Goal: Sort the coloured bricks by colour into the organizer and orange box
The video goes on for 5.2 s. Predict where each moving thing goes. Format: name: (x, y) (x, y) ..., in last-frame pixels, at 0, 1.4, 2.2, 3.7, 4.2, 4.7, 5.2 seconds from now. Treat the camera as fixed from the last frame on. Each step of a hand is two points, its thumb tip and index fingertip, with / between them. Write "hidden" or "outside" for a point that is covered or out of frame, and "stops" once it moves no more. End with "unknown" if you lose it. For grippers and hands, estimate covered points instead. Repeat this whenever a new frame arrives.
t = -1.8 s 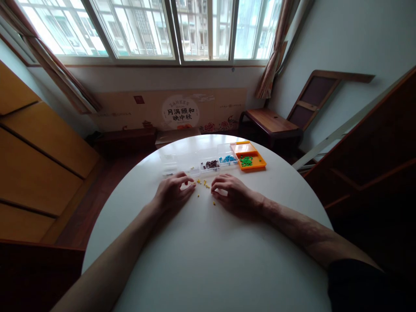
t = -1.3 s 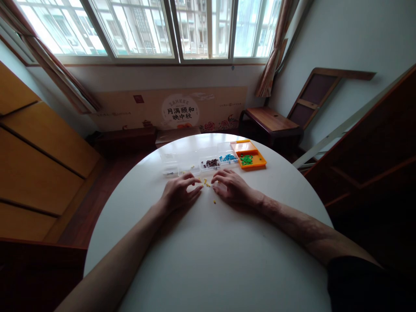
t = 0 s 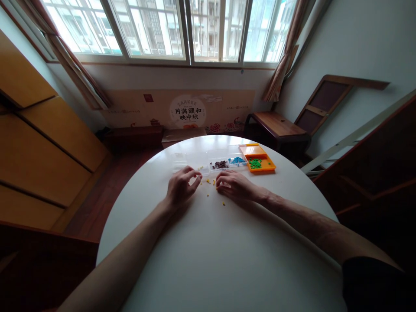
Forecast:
left hand: (200, 176)/(201, 176) (204, 184)/(207, 183) (202, 182)/(205, 181) (199, 171)/(198, 173) (197, 171)/(198, 172) (197, 173)/(198, 174) (208, 185)/(212, 182)
right hand: (218, 188)/(217, 189) (220, 185)/(219, 184) (211, 166)/(209, 168) (213, 174)/(213, 176) (209, 171)/(210, 173) (212, 167)/(210, 168) (217, 182)/(215, 182)

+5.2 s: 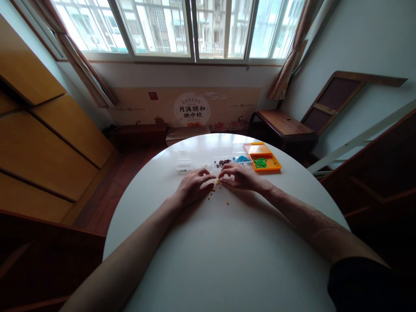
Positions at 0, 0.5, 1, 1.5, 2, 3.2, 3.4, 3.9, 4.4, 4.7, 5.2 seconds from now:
small yellow brick: (209, 198) (209, 198) (209, 198) (209, 198) (209, 198) (209, 198) (209, 198) (209, 198) (209, 198) (209, 198) (216, 191)
left hand: (212, 184)/(216, 180) (211, 183)/(212, 183) (209, 179)/(209, 182) (199, 168)/(200, 169) (205, 179)/(205, 181) (186, 162)/(185, 164) (185, 162)/(185, 163) (185, 173)/(186, 172) (187, 175)/(188, 176) (189, 171)/(190, 172) (215, 192)/(214, 190)
right hand: (221, 181)/(219, 181) (221, 178)/(221, 180) (213, 166)/(211, 167) (232, 175)/(230, 176) (233, 177)/(232, 180) stops

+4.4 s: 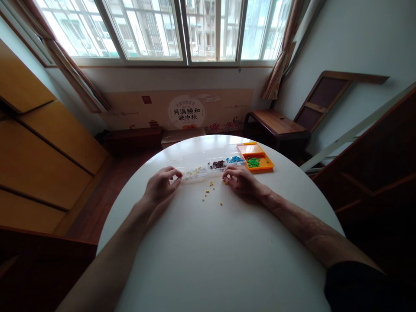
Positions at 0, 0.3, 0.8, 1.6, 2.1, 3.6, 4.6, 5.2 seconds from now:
small yellow brick: (203, 200) (203, 200) (208, 193) (179, 171) hidden hidden hidden hidden
left hand: (179, 178)/(181, 179) (182, 174)/(182, 175) (207, 194)/(207, 192) (179, 171)/(180, 172) (199, 183)/(199, 185) (211, 193)/(210, 191) (180, 174)/(179, 177) (175, 175)/(174, 177)
right hand: (226, 179)/(225, 182) (225, 179)/(224, 181) (225, 179)/(224, 182) (226, 185)/(224, 184) (220, 190)/(211, 190) (215, 188)/(213, 188) (217, 188)/(216, 188) (216, 190)/(213, 190)

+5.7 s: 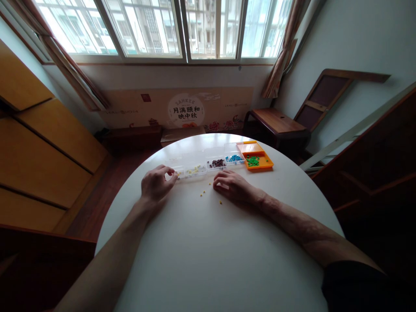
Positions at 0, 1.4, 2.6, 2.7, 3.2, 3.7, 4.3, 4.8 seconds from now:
small yellow brick: (221, 203) (221, 203) (221, 203) (221, 203) (221, 203) (221, 203) (213, 188) (212, 190)
left hand: (175, 173)/(173, 176) (212, 193)/(213, 195) (197, 181)/(196, 182) (196, 180)/(196, 182) (181, 170)/(181, 171) (176, 167)/(177, 168) (211, 189)/(209, 190) (213, 191)/(212, 193)
right hand: (215, 187)/(215, 190) (212, 196)/(214, 190) (214, 190)/(208, 187) (214, 190)/(206, 187) (215, 190)/(214, 193) (216, 186)/(216, 189) (213, 190)/(215, 191) (213, 193)/(214, 193)

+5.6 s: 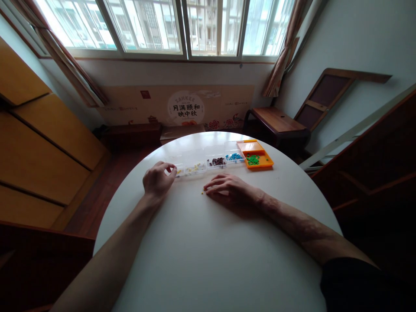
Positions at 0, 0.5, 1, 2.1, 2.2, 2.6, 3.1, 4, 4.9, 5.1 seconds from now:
small yellow brick: (202, 193) (202, 193) (202, 193) (200, 192) (200, 191) (203, 190) (201, 181) (179, 169) hidden hidden
left hand: (175, 168)/(175, 170) (176, 169)/(175, 172) (186, 173)/(185, 175) (200, 192)/(198, 195) (201, 191)/(198, 194) (202, 190)/(200, 192) (200, 183)/(200, 184) (178, 171)/(177, 167) (212, 189)/(210, 188) (213, 189)/(212, 189)
right hand: (213, 196)/(205, 197) (212, 195)/(206, 197) (215, 205)/(203, 194) (218, 195)/(219, 194) (217, 194)/(220, 192) (216, 187)/(219, 188) (219, 185)/(217, 186) (218, 184)/(218, 184) (216, 186)/(214, 186) (216, 187)/(214, 186)

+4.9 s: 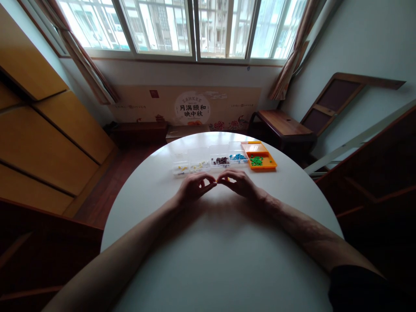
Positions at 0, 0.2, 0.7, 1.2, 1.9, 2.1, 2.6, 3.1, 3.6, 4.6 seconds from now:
small yellow brick: (217, 182) (217, 182) (217, 181) (192, 166) (177, 165) hidden hidden hidden hidden hidden
small yellow brick: hidden hidden hidden hidden (228, 180) (226, 179) (222, 176) (218, 181) (206, 176) (192, 169)
left hand: (216, 184)/(214, 184) (217, 185)/(216, 185) (216, 183)/(216, 183) (191, 167)/(191, 168) (176, 164)/(176, 164) (183, 164)/(183, 166) (207, 181)/(207, 182) (215, 184)/(214, 183) (205, 176)/(206, 178) (190, 169)/(190, 171)
right hand: (220, 182)/(218, 182) (220, 183)/(218, 182) (221, 183)/(219, 182) (229, 176)/(229, 177) (233, 179)/(229, 181) (230, 180)/(228, 181) (224, 176)/(224, 178) (221, 182)/(220, 181) (222, 181)/(223, 181) (230, 179)/(231, 183)

